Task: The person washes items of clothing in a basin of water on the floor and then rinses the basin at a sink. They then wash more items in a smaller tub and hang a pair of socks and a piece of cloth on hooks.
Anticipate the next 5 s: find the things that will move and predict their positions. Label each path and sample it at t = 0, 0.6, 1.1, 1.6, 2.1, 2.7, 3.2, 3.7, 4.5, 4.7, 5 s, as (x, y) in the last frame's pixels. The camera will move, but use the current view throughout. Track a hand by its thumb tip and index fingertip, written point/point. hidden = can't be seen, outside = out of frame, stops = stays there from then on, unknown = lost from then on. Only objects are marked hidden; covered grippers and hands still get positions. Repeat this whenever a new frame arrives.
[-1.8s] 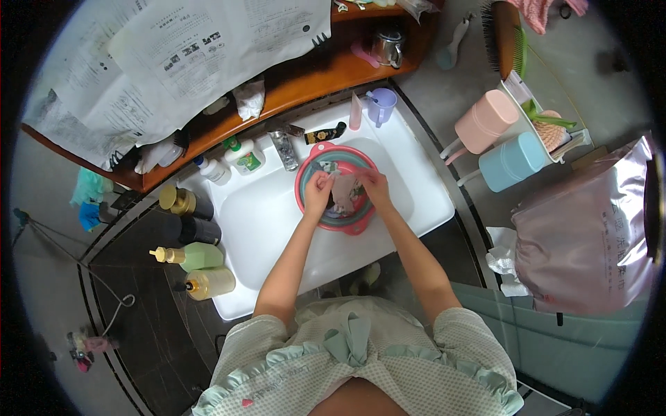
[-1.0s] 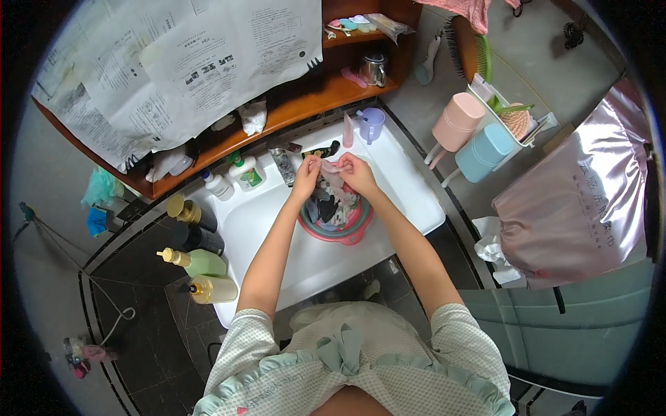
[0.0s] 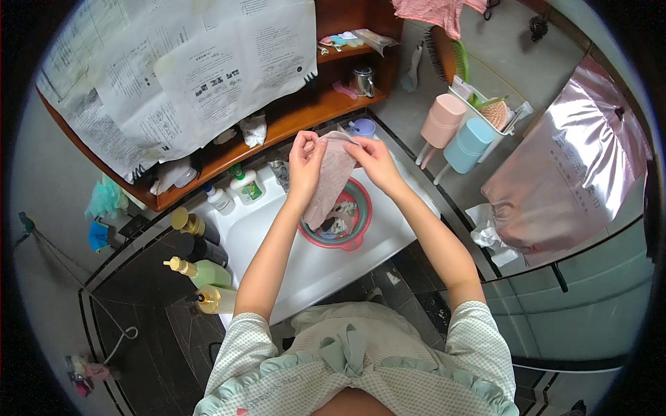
pale pink lace sock: (331, 177) (441, 178) (495, 195) (527, 242) (585, 227) hidden hidden hidden (635, 129) hidden hidden
left hand: (324, 140)/(318, 143) (416, 213)/(422, 200) (446, 186)/(463, 184) (498, 215)/(506, 208) (551, 253)/(555, 234) (631, 169)/(629, 149) unknown
right hand: (345, 148)/(338, 149) (476, 144)/(456, 142) (569, 211)/(559, 197) (604, 275)/(606, 253) unknown

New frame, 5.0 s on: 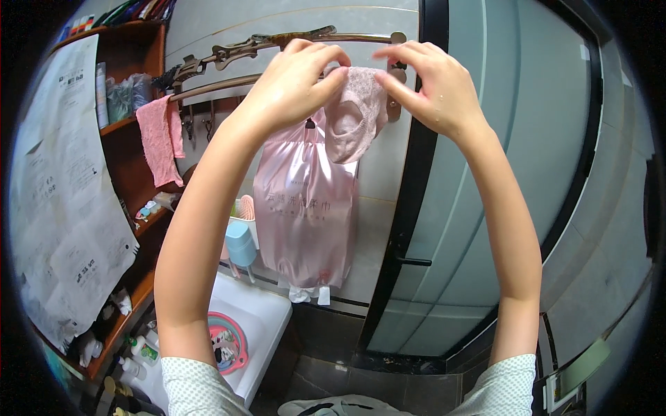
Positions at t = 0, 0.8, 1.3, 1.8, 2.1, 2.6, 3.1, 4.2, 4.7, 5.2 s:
pale pink lace sock: (214, 348) (214, 348) (214, 348) (214, 348) (209, 354) (204, 346) (201, 337) (218, 323) (258, 327) (277, 332)
left hand: (339, 74)/(336, 60) (266, 320)/(260, 311) (231, 380)/(226, 375) (225, 375)/(220, 370) (223, 368)/(220, 365) (208, 345)/(209, 346) (197, 335)/(197, 334) (202, 313)/(206, 315) (238, 311)/(246, 314) (261, 318)/(268, 312)
right hand: (387, 74)/(389, 59) (283, 325)/(278, 321) (243, 364)/(241, 362) (226, 360)/(223, 358) (219, 355)/(216, 349) (214, 350)/(211, 345) (204, 327)/(201, 327) (226, 313)/(229, 318) (271, 305)/(267, 317) (294, 330)/(285, 330)

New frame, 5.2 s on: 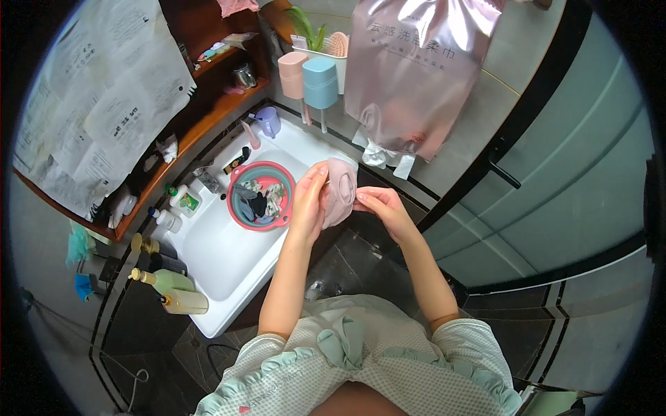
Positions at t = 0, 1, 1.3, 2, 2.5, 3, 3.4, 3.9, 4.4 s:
pale pink lace sock: (339, 192) (379, 201) (369, 204) (383, 214) (351, 219) (330, 206) (343, 169) (390, 63) outside
left hand: (326, 170)/(336, 165) (361, 203)/(374, 205) (364, 210)/(358, 203) (370, 233)/(368, 200) (339, 231)/(355, 190) (309, 201)/(336, 180) (305, 163)/(321, 137) (328, 50)/(338, 49) outside
right hand: (359, 196)/(349, 192) (397, 179)/(387, 171) (392, 200)/(386, 182) (396, 225)/(407, 183) (375, 231)/(365, 210) (366, 197)/(342, 201) (392, 150)/(386, 148) (441, 7)/(452, 13) unknown

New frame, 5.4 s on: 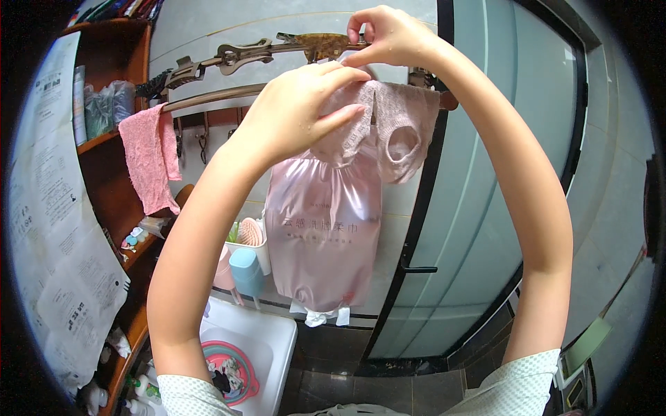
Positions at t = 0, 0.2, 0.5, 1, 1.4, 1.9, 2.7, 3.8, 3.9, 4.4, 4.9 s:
white sock with tulip pattern: (232, 372) (232, 372) (232, 372) (232, 372) (232, 372) (232, 372) (232, 376) (217, 371) (220, 371) (217, 363) (211, 381)
left hand: (357, 111)/(360, 79) (351, 100)/(351, 74) (315, 98)/(322, 77) (267, 160)/(266, 132) (238, 322)/(235, 310) (240, 397)/(235, 392) (236, 391)/(231, 388) (207, 382)/(208, 375) (214, 385)/(221, 380) (227, 379)/(222, 369) (214, 383)/(202, 375)
right hand: (345, 66)/(352, 45) (342, 52)/(351, 49) (360, 89)/(369, 81) (349, 162)/(351, 146) (265, 344)/(259, 338) (246, 395)/(240, 392) (237, 370)/(232, 365) (240, 357)/(239, 356) (239, 353)/(238, 352) (224, 352)/(218, 350) (235, 388)/(229, 379)

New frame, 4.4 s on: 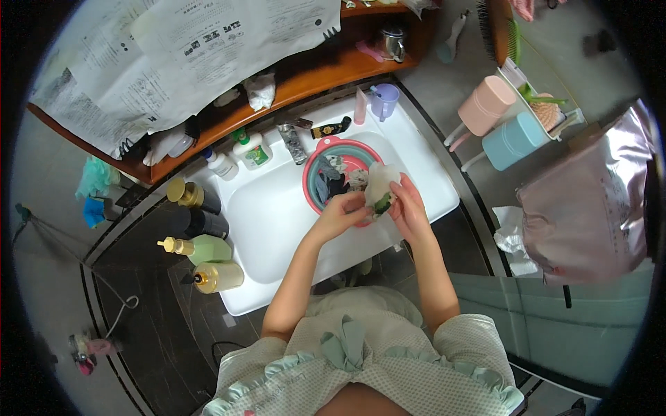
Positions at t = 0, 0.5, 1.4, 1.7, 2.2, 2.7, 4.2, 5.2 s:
white sock with tulip pattern: (381, 190) (362, 208) (426, 276) (458, 306) (490, 317) (492, 327) (475, 302) (461, 329)
left hand: (368, 209)/(371, 194) (360, 213)/(351, 191) (430, 261)/(433, 256) (466, 283)/(463, 288) (485, 303)/(485, 298) (497, 316)/(493, 320) (476, 280)/(479, 278) (442, 348)/(492, 310)
right hand: (397, 183)/(389, 173) (373, 230)/(375, 215) (455, 271)/(456, 247) (479, 290)/(479, 277) (515, 304)/(521, 300) (523, 304)/(518, 296) (492, 300)/(492, 285) (487, 304)/(471, 282)

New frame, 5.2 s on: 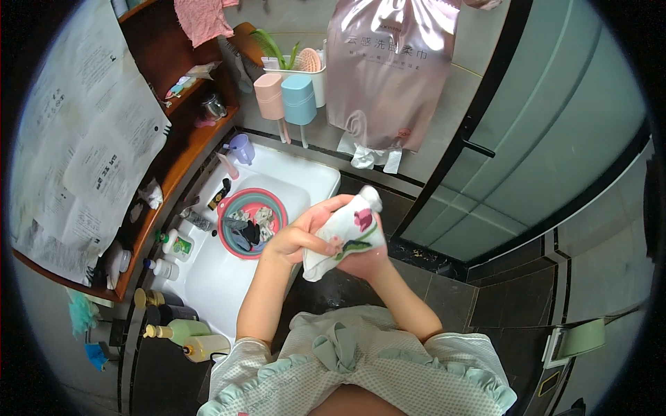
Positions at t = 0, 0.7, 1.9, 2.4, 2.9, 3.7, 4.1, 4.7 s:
white sock with tulip pattern: (348, 234) (367, 205) (397, 176) (389, 172) (375, 95) outside outside outside
left hand: (329, 253)/(355, 201) (316, 230)/(328, 207) (352, 230)/(366, 202) (317, 196)/(327, 179) (264, 125)/(286, 120) outside outside outside
right hand: (375, 208)/(337, 202) (411, 182)/(396, 174) (441, 111)/(427, 108) (464, 131)/(449, 120) (457, 37)/(431, 24) unknown

